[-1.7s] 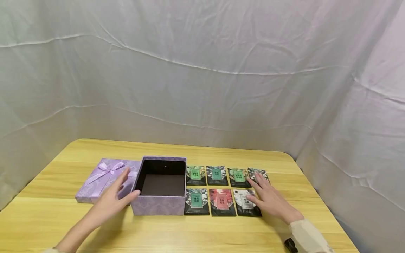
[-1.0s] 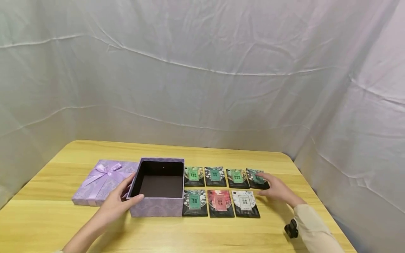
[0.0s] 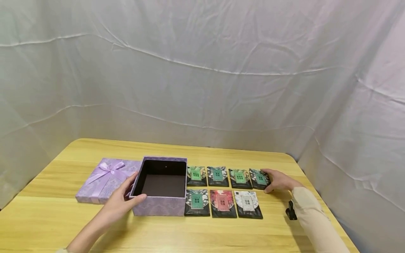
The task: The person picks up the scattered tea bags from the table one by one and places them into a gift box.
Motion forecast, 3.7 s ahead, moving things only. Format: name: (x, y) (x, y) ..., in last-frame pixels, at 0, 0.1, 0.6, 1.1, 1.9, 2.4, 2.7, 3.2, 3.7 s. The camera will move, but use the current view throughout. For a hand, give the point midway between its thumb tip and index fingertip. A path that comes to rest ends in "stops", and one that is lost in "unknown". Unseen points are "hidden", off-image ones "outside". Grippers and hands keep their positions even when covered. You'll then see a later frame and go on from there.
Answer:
teal floral tea bag: (260, 179) (260, 179) (264, 180) (263, 178) (245, 177) (237, 180) (230, 180) (220, 179) (212, 178)
right hand: (263, 181) (264, 181) (265, 180) (262, 176) (247, 176) (238, 180) (231, 181) (221, 179) (213, 177)

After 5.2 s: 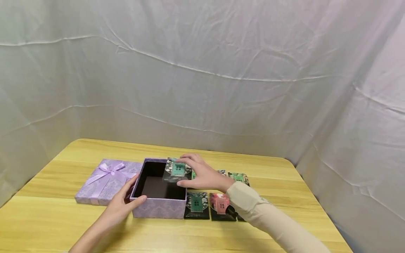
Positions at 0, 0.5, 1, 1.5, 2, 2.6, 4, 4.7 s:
teal floral tea bag: (178, 170) (166, 170) (158, 172) (155, 175) (155, 179) (155, 190) stops
right hand: (177, 172) (166, 171) (158, 173) (154, 176) (153, 181) (154, 182) (175, 173) (210, 184)

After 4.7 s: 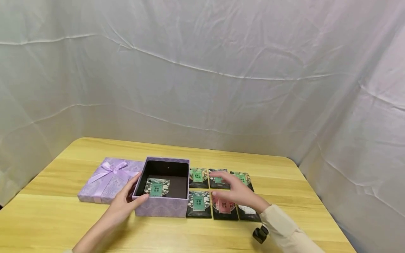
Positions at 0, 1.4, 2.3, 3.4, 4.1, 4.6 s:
white and black tea bag: (249, 212) (249, 207) (250, 207) (240, 192) (219, 180) (210, 176)
right hand: (212, 183) (249, 204) (250, 208) (240, 194) (220, 182) (208, 176)

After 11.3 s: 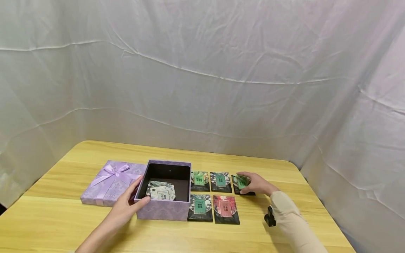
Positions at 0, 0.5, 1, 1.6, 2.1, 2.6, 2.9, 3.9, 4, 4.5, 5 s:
green and yellow tea bag: (242, 184) (243, 184) (244, 185) (243, 184) (243, 183) (235, 183) (230, 181) (220, 179) (218, 178) (210, 179) (199, 176)
right hand: (239, 183) (245, 186) (244, 186) (243, 184) (243, 184) (236, 184) (231, 182) (220, 180) (218, 180) (210, 180) (200, 176)

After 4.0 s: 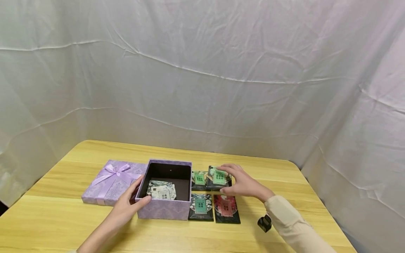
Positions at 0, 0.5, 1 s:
green and yellow tea bag: (218, 178) (210, 178) (199, 176)
right hand: (219, 179) (210, 180) (201, 175)

